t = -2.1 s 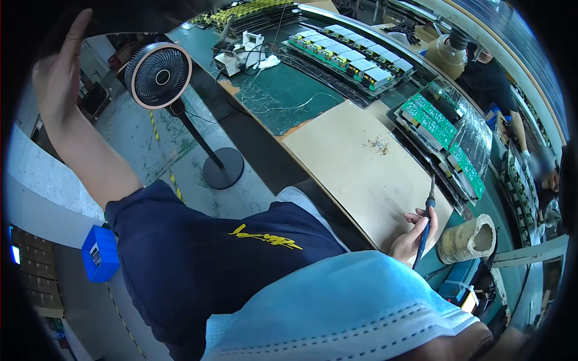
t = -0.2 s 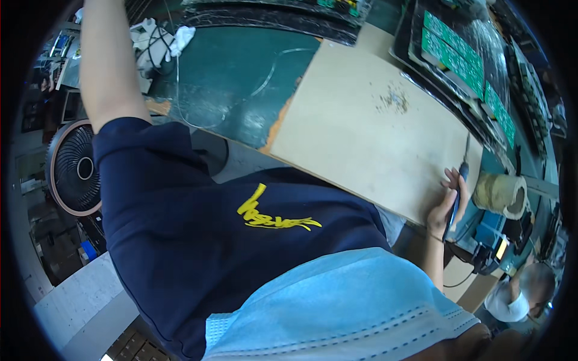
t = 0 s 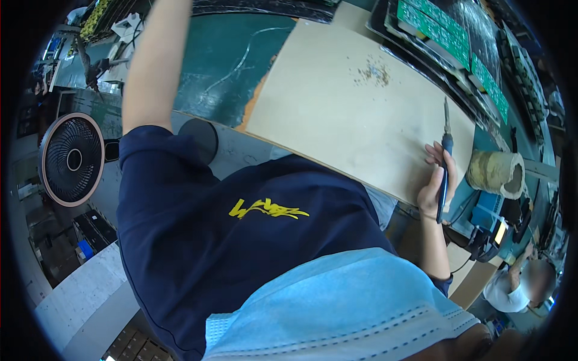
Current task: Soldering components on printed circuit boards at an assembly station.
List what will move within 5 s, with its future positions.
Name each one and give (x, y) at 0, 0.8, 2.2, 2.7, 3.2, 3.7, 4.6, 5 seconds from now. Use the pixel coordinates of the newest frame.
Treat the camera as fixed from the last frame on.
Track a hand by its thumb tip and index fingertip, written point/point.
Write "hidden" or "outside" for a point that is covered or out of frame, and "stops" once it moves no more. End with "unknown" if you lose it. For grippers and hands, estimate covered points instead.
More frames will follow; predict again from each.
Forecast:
blue-handled soldering iron: (446, 155) (456, 166) (435, 172) (486, 217) (466, 166) (435, 113) (415, 108) (413, 108)
thin silver solder wire: (235, 69) (235, 69) (235, 69) (235, 69) (317, 59) (288, 52) (287, 56) (293, 55)
left hand: outside outside (405, 75)/(410, 65) (270, 27)/(266, 22) (393, 79)/(399, 79) (373, 59)/(367, 57) (374, 71)/(370, 71) (375, 66)/(371, 65)
right hand: (441, 169)/(446, 148) (447, 189)/(456, 164) (408, 183)/(432, 167) (479, 222)/(491, 214) (486, 193)/(477, 164) (452, 119)/(439, 107) (431, 117)/(418, 110) (426, 117)/(417, 110)

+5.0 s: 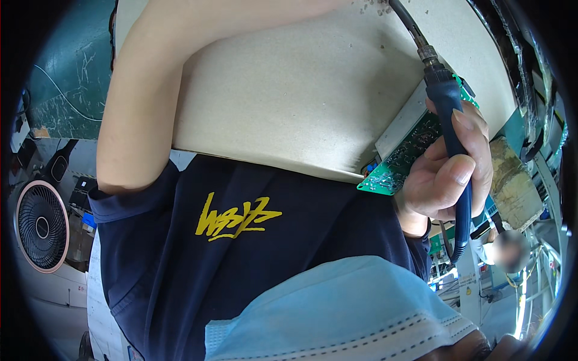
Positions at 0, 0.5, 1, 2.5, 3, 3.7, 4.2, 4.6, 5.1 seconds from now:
blue-handled soldering iron: (448, 106) (448, 110) (446, 107) (449, 217) (445, 214) stops
green printed circuit board: (412, 142) (411, 144) (411, 143) (415, 128) (411, 138) stops
thin silver solder wire: (63, 96) (61, 109) (61, 113) (189, 213) (309, 232) (286, 211) (281, 212) (277, 206) (265, 203)
left hand: outside outside outside (408, 168)/(430, 159) (442, 126)/(447, 128) (438, 128)/(446, 134) (434, 121)/(441, 127) (434, 125)/(443, 133) (437, 129)/(446, 138)
right hand: (465, 166)/(452, 107) (464, 167)/(454, 109) (456, 154)/(450, 106) (440, 255)/(449, 228) (437, 256)/(444, 227) stops

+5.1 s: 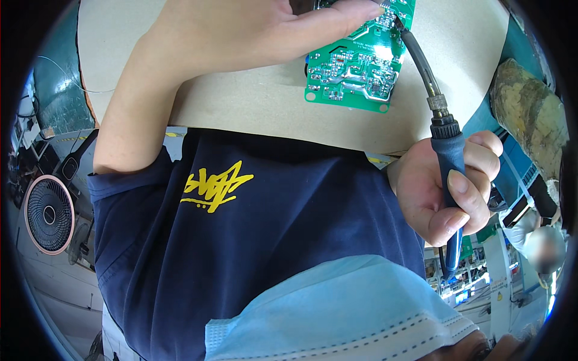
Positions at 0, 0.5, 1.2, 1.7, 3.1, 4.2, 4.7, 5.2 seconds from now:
blue-handled soldering iron: (449, 155) (448, 156) (447, 156) (448, 155) (443, 153) (464, 89) (511, 132) (499, 122)
green printed circuit board: (358, 56) (356, 56) (355, 56) hidden (349, 52) (348, 27) outside hidden
thin silver solder wire: (68, 78) (67, 77) (65, 76) hidden (63, 77) (38, 115) hidden hidden
right hand: (453, 231)/(455, 179) (454, 227)/(455, 177) (454, 228)/(456, 176) (455, 230)/(459, 180) (446, 230)/(447, 178) (419, 146)/(472, 66) (479, 193)/(518, 135) (470, 167)/(503, 118)

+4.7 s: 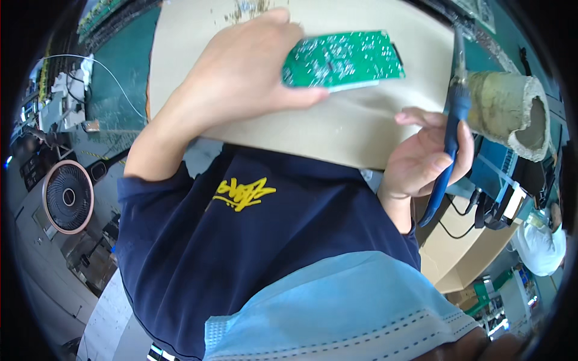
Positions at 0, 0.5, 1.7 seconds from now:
blue-handled soldering iron: (455, 117) (446, 116) (445, 106)
thin silver solder wire: (113, 78) hidden (136, 53)
right hand: (445, 169)/(466, 120) (434, 155)/(451, 113) (445, 144)/(453, 102)

